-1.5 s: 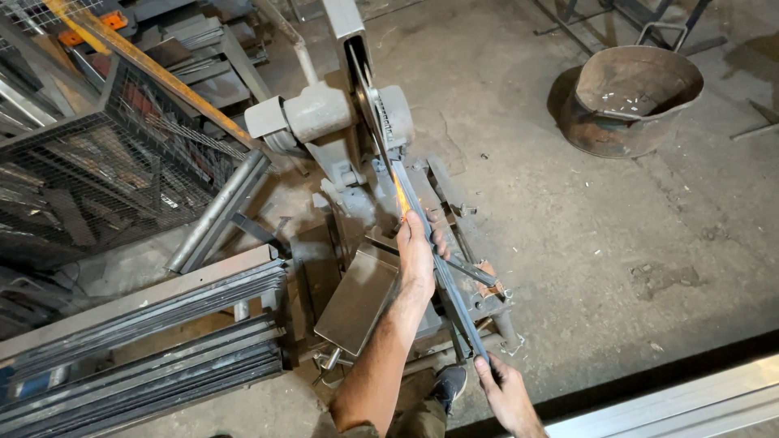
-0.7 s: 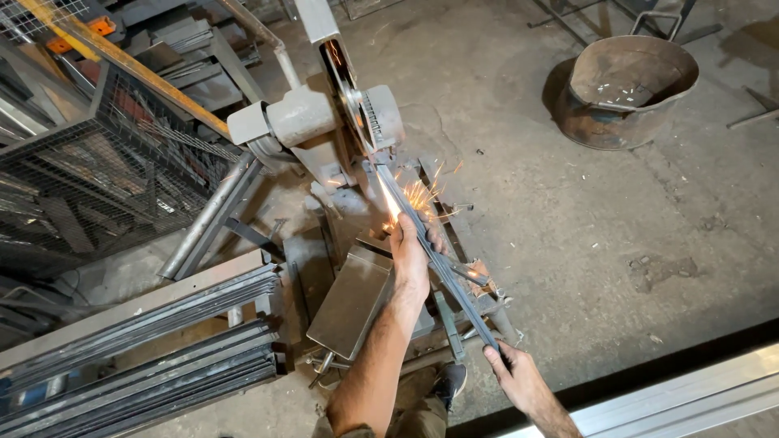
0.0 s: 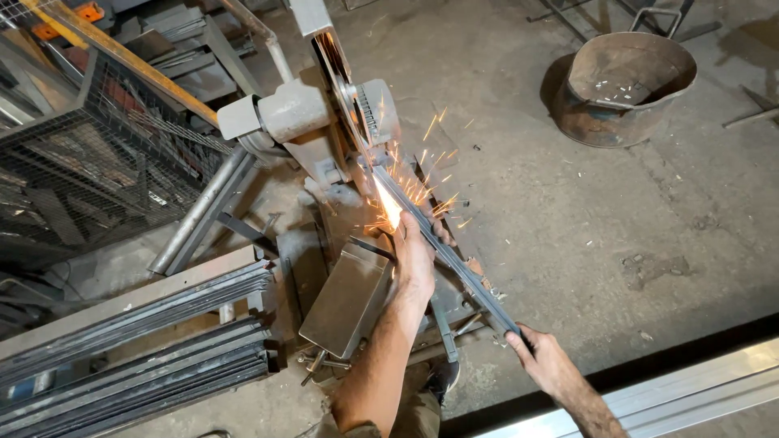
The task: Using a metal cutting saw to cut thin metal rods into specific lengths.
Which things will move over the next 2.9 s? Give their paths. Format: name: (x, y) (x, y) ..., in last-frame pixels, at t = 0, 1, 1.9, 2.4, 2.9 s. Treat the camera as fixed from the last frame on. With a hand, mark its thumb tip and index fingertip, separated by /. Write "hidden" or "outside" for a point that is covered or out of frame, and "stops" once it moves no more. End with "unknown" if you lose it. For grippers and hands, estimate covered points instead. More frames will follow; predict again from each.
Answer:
grey steel angle bar with mitred tip: (450, 258) (457, 252) (500, 306) (500, 309) (505, 301)
left hand: (404, 210)/(430, 214) (405, 207)/(432, 210) (498, 251)/(487, 272) (505, 260)/(486, 282) (481, 242)/(488, 253)
right hand: (508, 335)/(510, 336) (523, 328)/(528, 329) unknown

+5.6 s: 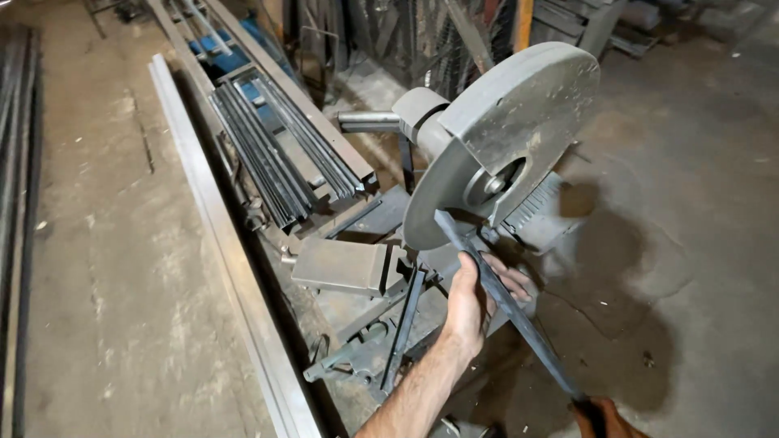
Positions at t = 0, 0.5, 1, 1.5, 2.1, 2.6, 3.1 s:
grey steel angle bar with mitred tip: (511, 310) (555, 271) (558, 213) (549, 222) (554, 225) stops
left hand: (462, 252)/(502, 269) (501, 236)/(512, 239) (491, 202)/(501, 202) (495, 199)/(505, 203) (496, 203)/(504, 203) (501, 207)/(507, 206) (504, 206)/(510, 208)
right hand: (577, 425)/(592, 417) (663, 302)/(675, 285) unknown

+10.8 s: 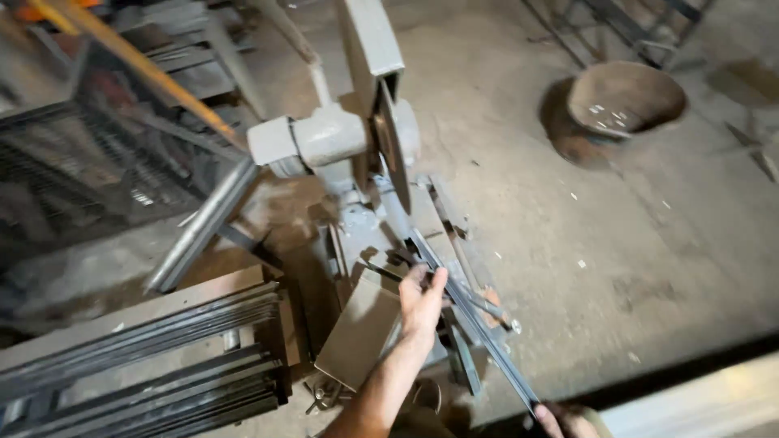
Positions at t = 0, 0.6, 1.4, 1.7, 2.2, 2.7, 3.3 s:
grey steel angle bar with mitred tip: (475, 321) (466, 337) (464, 325) (461, 320) (460, 315) (482, 333) (472, 330)
left hand: (443, 269)/(443, 268) (430, 268)/(428, 266) (423, 251)/(423, 248) (421, 248)/(424, 247) (418, 245)/(422, 243) (433, 261)/(437, 260) (429, 257)/(431, 256)
right hand: (533, 413)/(531, 418) (506, 425)/(511, 425) (497, 411)/(521, 405) (496, 411)/(518, 405) (494, 412)/(521, 402) outside/(560, 426) (517, 430)/(534, 412)

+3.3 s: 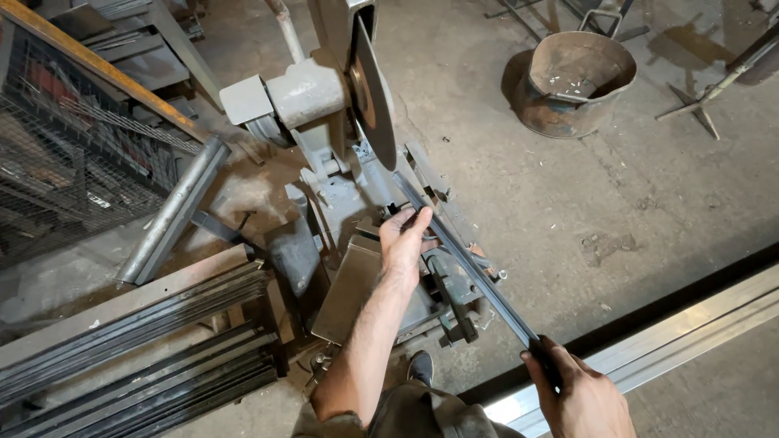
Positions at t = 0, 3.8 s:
grey steel angle bar with mitred tip: (477, 275) (14, 378)
left hand: (428, 210)/(430, 210) (45, 434)/(47, 387)

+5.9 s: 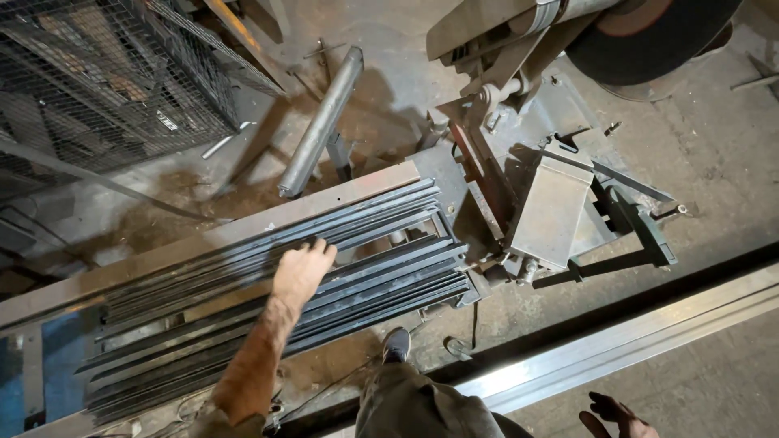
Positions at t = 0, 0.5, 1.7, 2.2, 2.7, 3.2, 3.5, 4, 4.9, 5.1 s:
thin dark steel bar: hidden hidden (578, 280) (455, 113) (444, 123) (432, 122) (424, 116) (437, 119) (434, 128) (435, 128)
metal vise screw handle: (526, 274) (526, 274) (526, 274) (526, 274) (526, 274) (526, 274) (526, 274) (526, 255) (566, 246) (580, 242)
left hand: (315, 264)/(323, 250) (337, 264)/(331, 265) (673, 330)/(674, 316) (514, 138)/(512, 133) (498, 150)/(492, 144) (485, 150)/(484, 148) (481, 150)/(479, 152) (493, 147)/(490, 142) (492, 158)/(489, 153) (493, 159)/(490, 153)

